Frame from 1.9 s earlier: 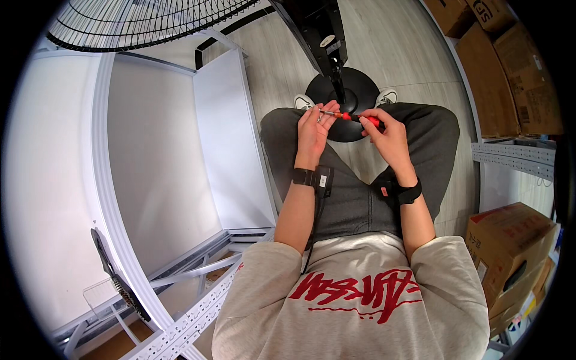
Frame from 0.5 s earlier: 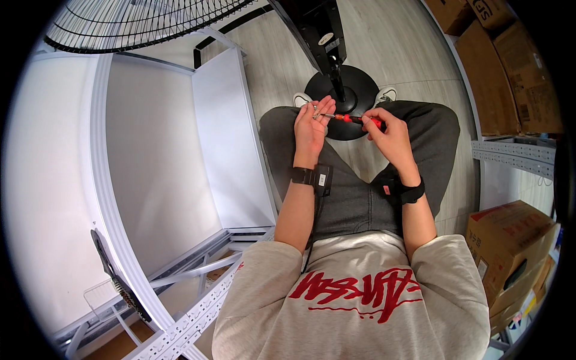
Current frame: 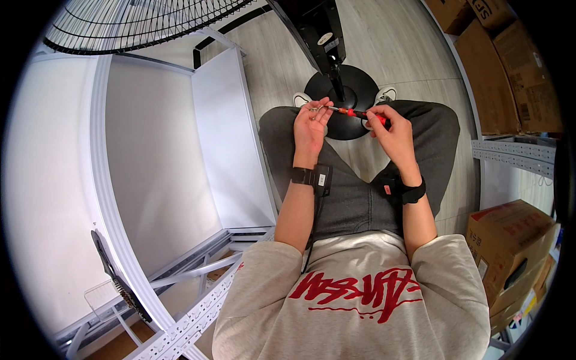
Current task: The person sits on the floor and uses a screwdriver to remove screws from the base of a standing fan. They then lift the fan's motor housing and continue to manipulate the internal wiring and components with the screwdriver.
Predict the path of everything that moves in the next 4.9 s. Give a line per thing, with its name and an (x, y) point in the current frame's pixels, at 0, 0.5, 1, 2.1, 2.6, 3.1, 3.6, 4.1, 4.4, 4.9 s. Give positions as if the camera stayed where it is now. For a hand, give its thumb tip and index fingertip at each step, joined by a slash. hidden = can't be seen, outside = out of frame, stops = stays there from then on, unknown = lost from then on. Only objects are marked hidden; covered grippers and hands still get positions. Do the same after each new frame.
left hand: (315, 109)/(316, 103) (314, 103)/(320, 102) (316, 103)/(321, 102) (315, 103)/(319, 102) (318, 104)/(321, 103) (314, 104)/(317, 102) (304, 102)/(315, 100) stops

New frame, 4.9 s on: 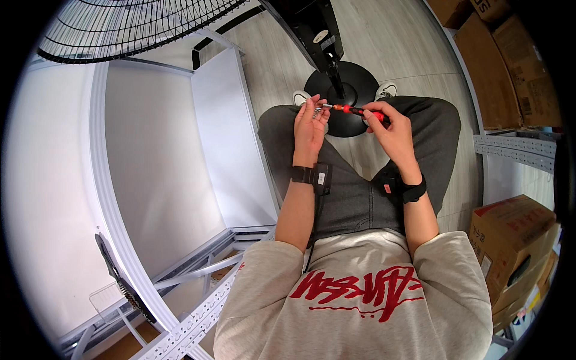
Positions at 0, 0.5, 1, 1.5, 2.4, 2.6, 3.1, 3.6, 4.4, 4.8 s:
right hand: (367, 113)/(366, 108) (366, 113)/(364, 109) (364, 116)/(363, 110) (368, 114)/(365, 107) (374, 111)/(372, 105) (369, 115)/(367, 109) (361, 120)/(360, 113) stops

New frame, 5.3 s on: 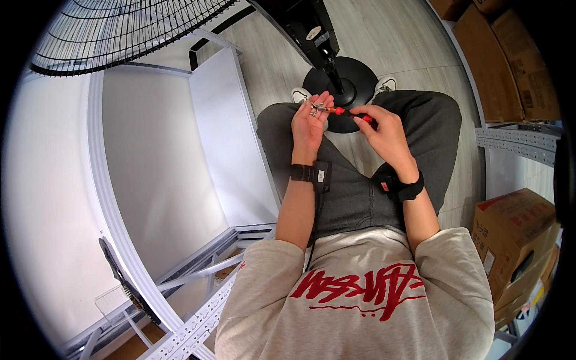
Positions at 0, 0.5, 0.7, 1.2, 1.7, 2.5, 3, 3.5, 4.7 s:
red and black screwdriver: (347, 112) (349, 114) (349, 114) (352, 111) (355, 109) (358, 108) (352, 113) stops
right hand: (360, 121)/(356, 111) (362, 120)/(360, 112) (360, 114)/(360, 111) (365, 109)/(363, 109) (369, 106)/(364, 107) (372, 106)/(367, 107) (365, 110)/(363, 110) stops

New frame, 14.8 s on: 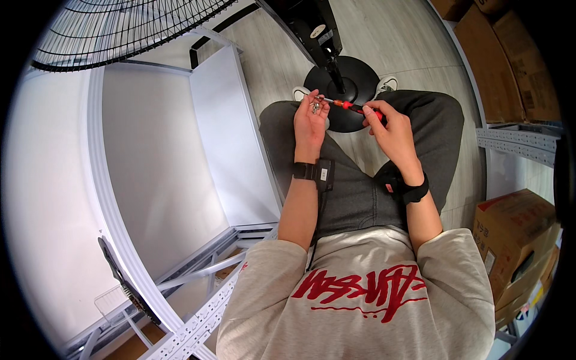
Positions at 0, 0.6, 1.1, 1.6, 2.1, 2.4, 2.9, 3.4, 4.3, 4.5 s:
red and black screwdriver: (353, 107) (352, 109) (354, 109) (353, 109) (356, 106) (356, 107) (360, 102) (328, 90) (165, 137) (166, 134)
handful of small silver screws: (316, 106) (316, 106) (318, 106) (318, 106) (320, 107) (320, 108) (314, 109) (289, 113) hidden hidden
left hand: (303, 96)/(315, 92) (308, 95)/(317, 90) (313, 99)/(317, 89) (312, 97)/(316, 88) (316, 99)/(317, 90) (316, 99)/(319, 92) (308, 101)/(310, 95) (280, 102)/(286, 100) (102, 221)/(100, 220) (105, 219)/(101, 217)
right hand: (367, 109)/(367, 108) (366, 111)/(365, 108) (367, 111)/(367, 109) (367, 111)/(367, 109) (370, 110)/(369, 107) (370, 110)/(370, 108) (375, 102)/(371, 103) (349, 86)/(346, 95) (174, 123)/(181, 132) (177, 121)/(182, 132)

